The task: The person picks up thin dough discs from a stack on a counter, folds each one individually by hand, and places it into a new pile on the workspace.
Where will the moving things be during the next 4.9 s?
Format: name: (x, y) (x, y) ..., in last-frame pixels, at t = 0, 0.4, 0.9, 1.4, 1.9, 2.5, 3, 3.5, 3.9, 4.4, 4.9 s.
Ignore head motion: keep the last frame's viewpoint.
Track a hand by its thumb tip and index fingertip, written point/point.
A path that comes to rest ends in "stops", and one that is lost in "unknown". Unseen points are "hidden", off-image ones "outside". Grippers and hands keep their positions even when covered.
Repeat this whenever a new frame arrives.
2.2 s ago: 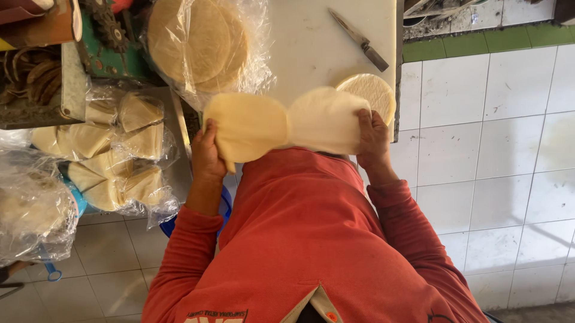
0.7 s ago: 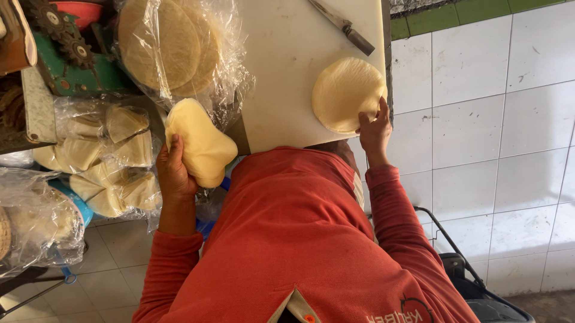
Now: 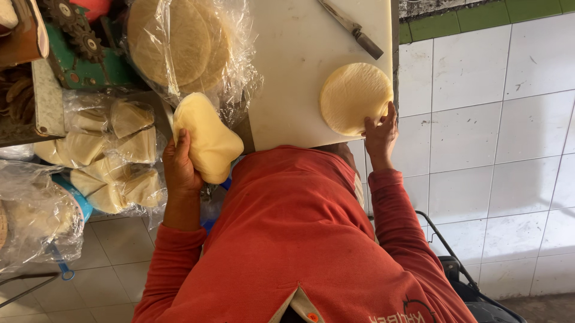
bunch of thin dough discs: (208, 137) (208, 138) (212, 138) (217, 136) (206, 139) (209, 138) (217, 134) (216, 133) (221, 130) (254, 114) (266, 123)
thin dough disc: (356, 99) (355, 98) (352, 96) (350, 100) (343, 98) (348, 98) stops
left hand: (182, 131)/(190, 122) (184, 132)/(193, 124) (189, 131)/(197, 123) (193, 128)/(201, 120) (185, 133)/(193, 125) (189, 131)/(195, 122) (197, 127)/(205, 121) (196, 125)/(204, 119) (205, 120)/(215, 114) (253, 116)/(256, 104) (268, 132)/(273, 121)
right hand: (367, 120)/(391, 104) (330, 107)/(341, 84) (341, 102)/(350, 87) (368, 94)/(370, 86) (350, 76)/(349, 73) (372, 111)/(378, 110) (375, 114)/(380, 117) (372, 120)/(382, 120) (361, 113)/(374, 109) (264, 144)/(261, 124) (282, 144)/(279, 128)

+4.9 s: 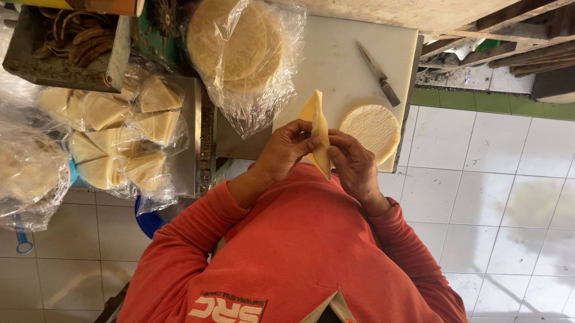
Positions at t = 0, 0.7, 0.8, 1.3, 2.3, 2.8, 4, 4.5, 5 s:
bunch of thin dough discs: (315, 130) (321, 120) (323, 120) (317, 140) (325, 143) (321, 131) (241, 118) (247, 119) (252, 117)
thin dough disc: hidden hidden hidden (344, 126) (346, 141) (353, 139) (374, 127) (369, 130) (368, 129)
left hand: (315, 138)/(319, 131) (327, 143)/(328, 141) (329, 144)/(329, 141) (301, 127)/(309, 125) (325, 133)/(335, 134) (301, 118)/(314, 114) (215, 109)/(222, 100) (221, 109)/(228, 101) (226, 105)/(233, 98)
right hand: (329, 151)/(327, 137) (337, 146)/(338, 139) (336, 148)/(338, 139) (369, 133)/(357, 131) (351, 134)/(350, 130) (384, 127)/(375, 127) (355, 125)/(357, 125) (376, 148)/(382, 150) (374, 144)/(377, 147)

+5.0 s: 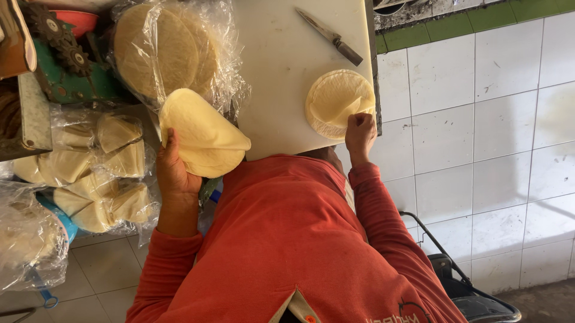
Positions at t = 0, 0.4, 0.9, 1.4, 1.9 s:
bunch of thin dough discs: (203, 133) (201, 133) (199, 135) (193, 137) (189, 140)
left hand: (169, 132)/(178, 119) (167, 133)/(176, 122) (165, 136)/(175, 123) (160, 142)/(169, 130) (156, 141)/(163, 128)
right hand: (352, 115)/(357, 117) (350, 116)/(355, 111) (339, 107)/(335, 99) (342, 105)/(341, 100) (344, 100)/(345, 98)

